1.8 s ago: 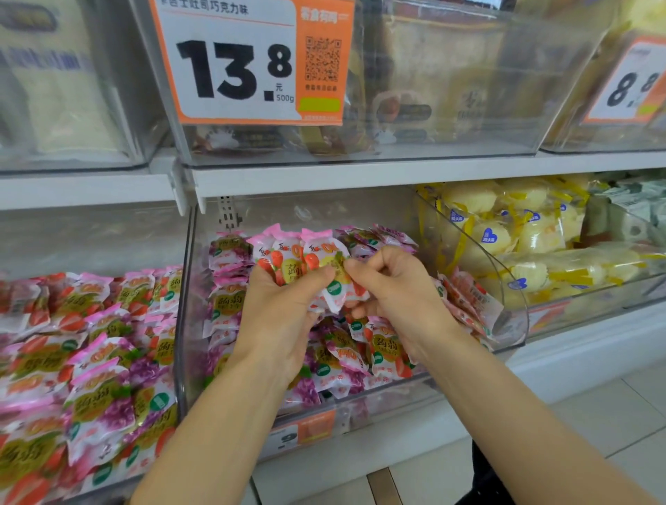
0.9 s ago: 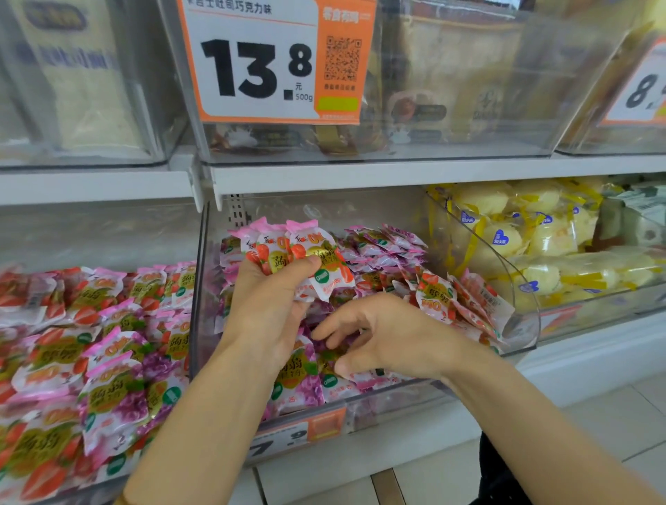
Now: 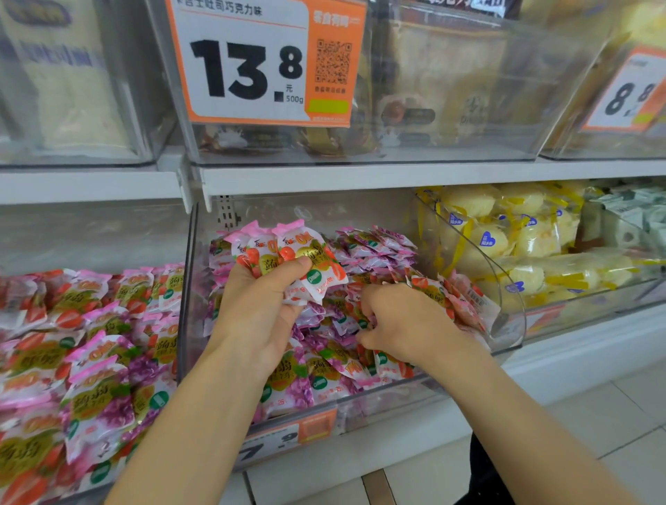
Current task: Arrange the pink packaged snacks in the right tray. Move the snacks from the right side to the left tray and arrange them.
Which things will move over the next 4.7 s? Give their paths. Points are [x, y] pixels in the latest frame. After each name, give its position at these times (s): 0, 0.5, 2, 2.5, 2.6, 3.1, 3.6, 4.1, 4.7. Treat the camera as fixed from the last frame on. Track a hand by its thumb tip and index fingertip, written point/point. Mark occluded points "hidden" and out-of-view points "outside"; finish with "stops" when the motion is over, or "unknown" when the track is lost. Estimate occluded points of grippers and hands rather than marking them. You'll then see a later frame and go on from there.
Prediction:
bunch of strawberry jelly packets: [288, 258] [290, 263] outside [12, 273] [6, 283] [6, 284] [22, 301] [17, 292] outside
small bunch of strawberry jelly packets: [401, 286] [381, 268] [53, 277] [116, 264] [118, 262] [118, 275] [121, 287] [107, 290] [54, 299]
left hand: [313, 259]/[291, 243] [313, 265]/[290, 254] [23, 268]/[41, 257] [68, 275]/[36, 267] [48, 272]/[32, 279] [57, 275]/[8, 260] [50, 274]/[26, 272] [75, 316]/[94, 278] outside/[37, 320]
right hand: [354, 328]/[366, 310] [391, 263]/[393, 256] [82, 276]/[72, 267] [142, 270]/[159, 258] [148, 269]/[160, 255] [161, 266]/[152, 242] [139, 262]/[142, 250] [129, 297]/[130, 266] [111, 301]/[85, 315]

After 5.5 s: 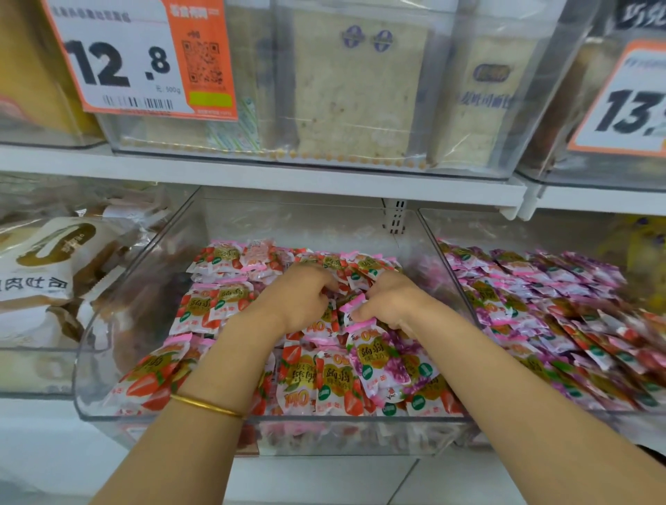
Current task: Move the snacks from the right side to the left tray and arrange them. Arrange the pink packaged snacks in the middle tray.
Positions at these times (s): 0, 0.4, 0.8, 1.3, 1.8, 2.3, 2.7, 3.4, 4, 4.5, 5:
bunch of grape jelly packets: [375, 352] [374, 352] [372, 359] [369, 292] [360, 277] [344, 296] [318, 281] [490, 284] [619, 274] [525, 246] [537, 254]
grape jelly packet: [416, 367] [416, 367] [416, 367] [416, 367] [416, 367] [416, 367] [395, 379] [536, 301] [618, 292] [530, 234] [554, 246]
left hand: [319, 291]/[338, 282] [314, 303]/[340, 285] [313, 305]/[333, 296] [376, 314]/[345, 279] [302, 265]/[318, 269] [361, 297]/[348, 277] [337, 279]/[280, 252] [496, 287]/[498, 278] [583, 259]/[589, 269] [525, 284]/[518, 267] [557, 278]/[541, 261]
right hand: [353, 317]/[369, 289] [362, 315]/[369, 309] [357, 346]/[351, 309] [368, 286]/[366, 260] [364, 274]/[363, 256] [356, 270]/[366, 273] [388, 387]/[392, 359] [516, 282]/[512, 284] [601, 280]/[587, 272] [527, 224]/[529, 227] [550, 239]/[547, 239]

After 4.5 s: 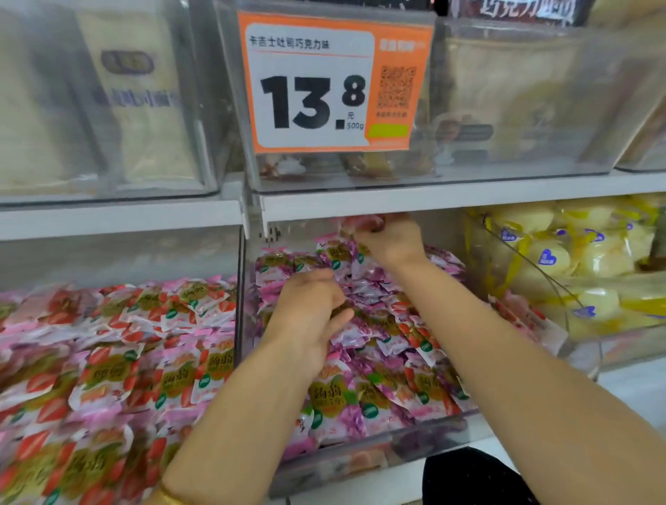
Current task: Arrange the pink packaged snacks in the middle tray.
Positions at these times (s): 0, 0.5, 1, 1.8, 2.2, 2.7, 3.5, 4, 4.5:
bunch of grape jelly packets: [349, 248] [367, 253] stops
grape jelly packet: [366, 231] [396, 239] [401, 241] [408, 253] [408, 253] [408, 253] hidden hidden hidden
handful of strawberry jelly packets: hidden hidden hidden [482, 318] [482, 318] [487, 324] [463, 273] [481, 265] [463, 268]
left hand: [340, 293]/[339, 273] [365, 283]/[355, 265] [369, 286]/[360, 263] [394, 289]/[390, 263] [461, 283]/[452, 259] [490, 307]/[478, 285] [448, 264]/[438, 236] [458, 287]/[461, 270] [456, 258]/[463, 259]
right hand: [358, 223]/[365, 224] [388, 234]/[389, 233] [394, 212]/[402, 215] [499, 259]/[457, 248] [537, 292]/[496, 265] [537, 295]/[501, 257] [469, 274]/[468, 253] [487, 264]/[484, 258] [478, 264]/[483, 264]

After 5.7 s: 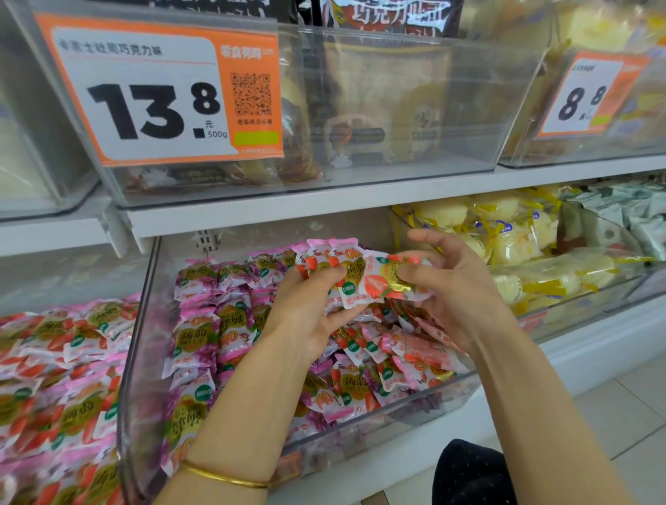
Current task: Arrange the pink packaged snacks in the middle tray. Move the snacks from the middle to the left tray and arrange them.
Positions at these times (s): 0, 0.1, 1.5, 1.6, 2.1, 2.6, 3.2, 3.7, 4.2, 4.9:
handful of strawberry jelly packets: [356, 273] [361, 272] [14, 380] [43, 392] [47, 415] [89, 395] stops
handful of strawberry jelly packets: hidden hidden hidden hidden hidden hidden [346, 311] [343, 311] [357, 288] [263, 306]
left hand: [352, 268]/[325, 255] [355, 268]/[330, 256] outside [5, 390]/outside [9, 403]/[24, 387] [17, 350]/[7, 313] [282, 298]/[297, 287] [287, 303]/[305, 294] [300, 301]/[310, 293] [297, 295]/[296, 290]
right hand: [391, 273]/[403, 235] [389, 273]/[402, 234] [37, 345]/[50, 335] [71, 364]/[79, 346] [67, 415]/[90, 380] [123, 338]/[88, 329] [335, 355]/[343, 294] [354, 319]/[364, 316] [357, 285]/[355, 260] [319, 285]/[294, 267]

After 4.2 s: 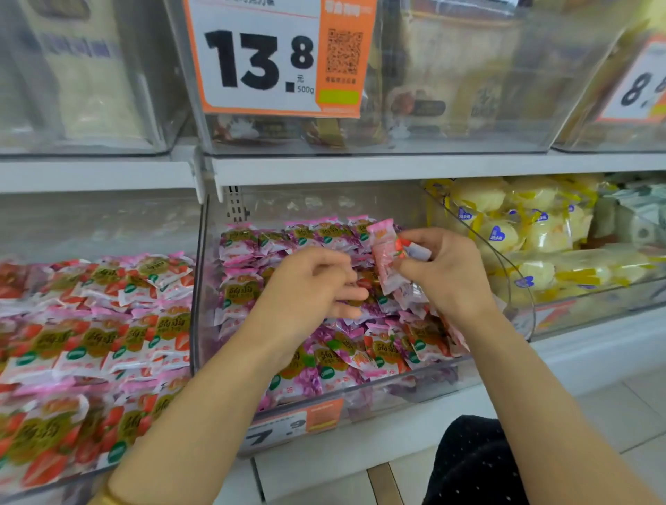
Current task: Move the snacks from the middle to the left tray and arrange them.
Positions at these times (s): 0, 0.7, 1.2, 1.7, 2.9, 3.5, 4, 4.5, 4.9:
handful of strawberry jelly packets: [395, 260] [311, 266] [287, 246] [284, 250] [63, 311] [24, 323] [73, 314] [117, 296] [165, 320]
left hand: [348, 264]/[355, 259] [344, 259]/[342, 255] [298, 243]/[295, 233] [293, 248]/[296, 236] outside outside outside/[42, 316] [8, 301]/outside [82, 317]/[52, 285]
right hand: [396, 257]/[395, 234] [365, 252]/[342, 233] [375, 281]/[366, 264] [376, 264]/[364, 256] [64, 336]/[85, 324] [89, 375]/[116, 343] outside/[21, 310] [82, 294]/[114, 284] [148, 294]/[142, 281]

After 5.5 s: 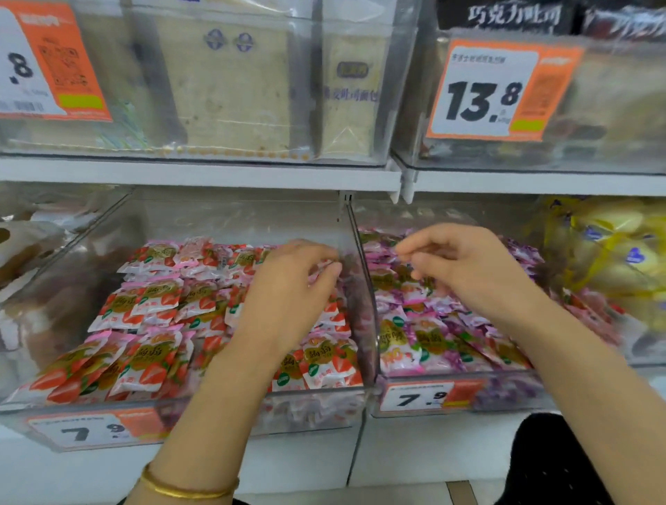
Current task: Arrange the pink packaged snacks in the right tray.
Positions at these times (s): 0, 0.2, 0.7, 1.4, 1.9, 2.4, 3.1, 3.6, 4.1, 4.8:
handful of strawberry jelly packets: hidden [559, 344] [559, 344] [561, 319] [592, 300] [507, 273] [467, 267] [321, 264] [174, 273] [138, 278]
left hand: [338, 256]/[342, 250] [449, 265]/[462, 257] [500, 280]/[513, 273] [502, 274]/[514, 269] [514, 277]/[529, 273] [522, 248]/[530, 254] [496, 256]/[484, 238] [341, 273]/[344, 259] [163, 293]/[140, 267] [157, 294]/[127, 262]
right hand: [413, 254]/[394, 252] [514, 270]/[499, 265] [532, 319]/[549, 304] [556, 338]/[570, 322] [606, 303]/[599, 281] [497, 291]/[507, 244] [498, 264]/[485, 241] [337, 279]/[333, 236] [238, 236]/[252, 224] [249, 226]/[269, 228]

